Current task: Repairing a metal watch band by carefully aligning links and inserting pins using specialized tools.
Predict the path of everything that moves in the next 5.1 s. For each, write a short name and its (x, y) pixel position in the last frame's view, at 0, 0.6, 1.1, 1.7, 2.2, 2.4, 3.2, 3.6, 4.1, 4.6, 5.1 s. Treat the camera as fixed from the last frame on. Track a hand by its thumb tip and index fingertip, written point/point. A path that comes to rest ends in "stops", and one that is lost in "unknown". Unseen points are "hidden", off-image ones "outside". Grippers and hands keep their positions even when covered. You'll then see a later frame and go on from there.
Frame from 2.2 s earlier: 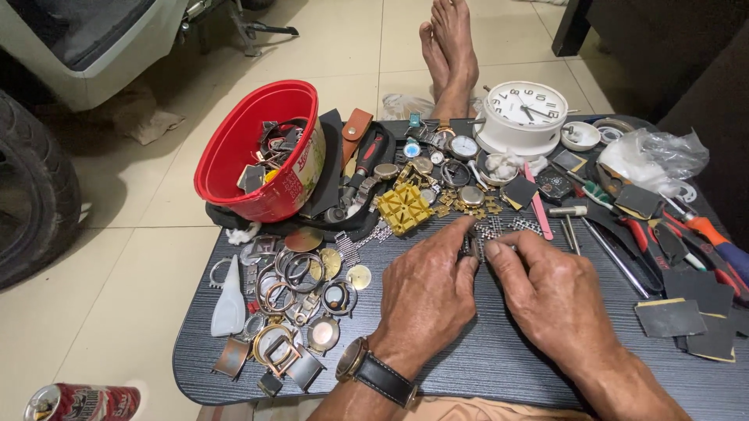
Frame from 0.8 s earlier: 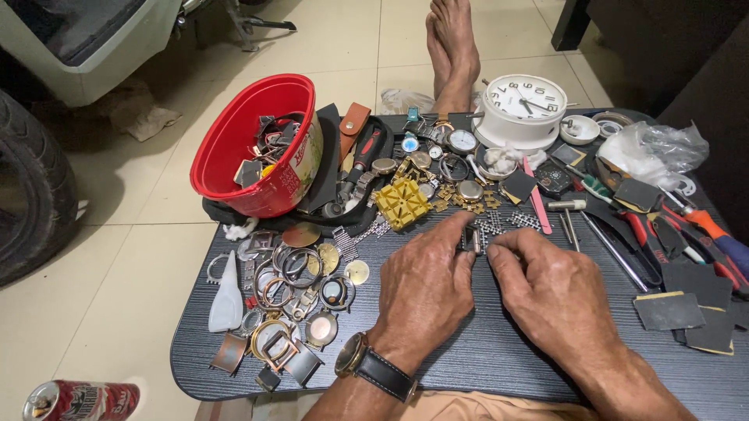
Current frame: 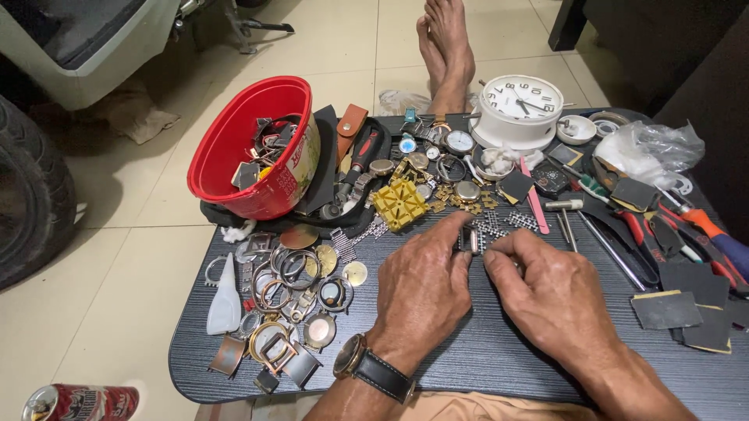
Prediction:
small thin gray tool: hidden hidden hidden (512, 266) (515, 264) (515, 264) (513, 267) (520, 267) (508, 268) (498, 249) (499, 248)
left hand: (457, 262)/(467, 218) (443, 261)/(462, 222) (446, 253)/(464, 224) (450, 251)/(466, 228) (451, 252)/(467, 229) (449, 254)/(465, 230) (449, 252)/(465, 230) (449, 253)/(467, 230) (449, 253)/(467, 231) (452, 250)/(464, 230) (467, 257)/(466, 243)
right hand: (495, 260)/(496, 265) (494, 266)/(493, 272) (493, 267)/(493, 271) (493, 271)/(495, 274) (494, 269)/(498, 273) (492, 270)/(495, 273) (489, 269)/(493, 276) (496, 271)/(496, 276) (483, 271)/(487, 273) (495, 263)/(491, 245) (511, 252)/(509, 251)

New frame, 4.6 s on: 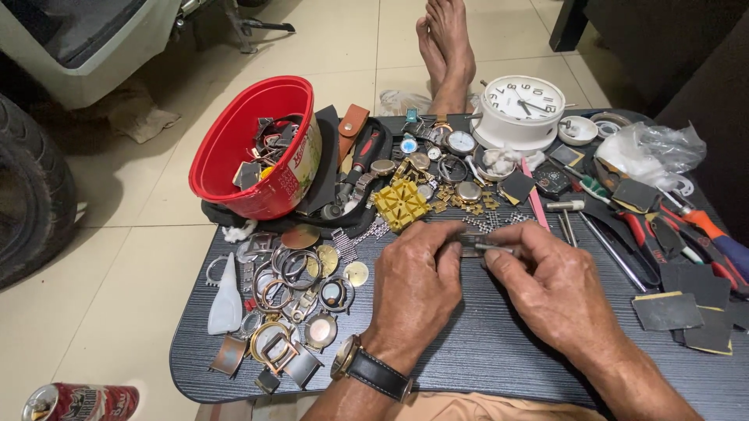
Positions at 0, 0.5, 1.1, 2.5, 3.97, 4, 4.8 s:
small thin gray tool: (497, 248) (499, 247) (512, 241) (512, 243) (518, 244) (518, 244) (494, 249)
left hand: (452, 249)/(463, 229) (466, 256)/(465, 242) (462, 266)/(471, 232) stops
right hand: (494, 262)/(491, 244) (510, 251)/(508, 250) (522, 242)/(518, 245) (509, 249)/(510, 248) (510, 251)/(511, 256) (509, 251)/(511, 257) (494, 262)/(481, 248)

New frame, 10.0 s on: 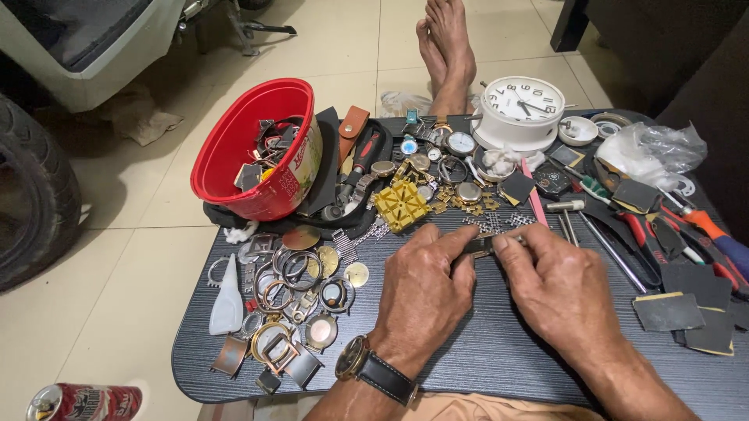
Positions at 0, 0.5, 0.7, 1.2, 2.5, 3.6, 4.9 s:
small thin gray tool: (507, 239) (510, 237) (505, 239) (507, 238) (509, 238) (510, 237) (522, 232)
left hand: (465, 264)/(475, 233) (465, 263)/(474, 230) (465, 264)/(474, 232) (465, 263)/(475, 232) (464, 256)/(477, 229) (475, 275)/(484, 231) (479, 271)/(475, 228)

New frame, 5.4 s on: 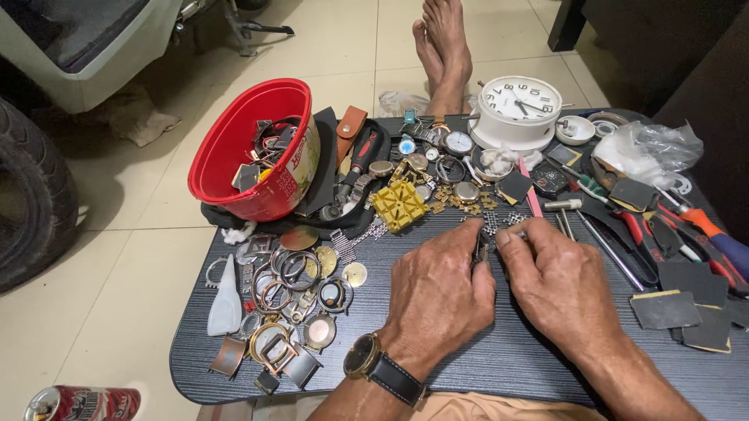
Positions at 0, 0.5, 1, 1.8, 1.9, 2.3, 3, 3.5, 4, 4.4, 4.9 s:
left hand: (479, 268)/(476, 223) (479, 269)/(478, 225) (479, 268)/(478, 223) (480, 269)/(477, 223) (481, 268)/(477, 221) (472, 265)/(478, 214) (473, 249)/(476, 245) (473, 248)/(474, 252) (473, 248)/(476, 247) (472, 250)/(475, 255) (473, 249)/(476, 254)

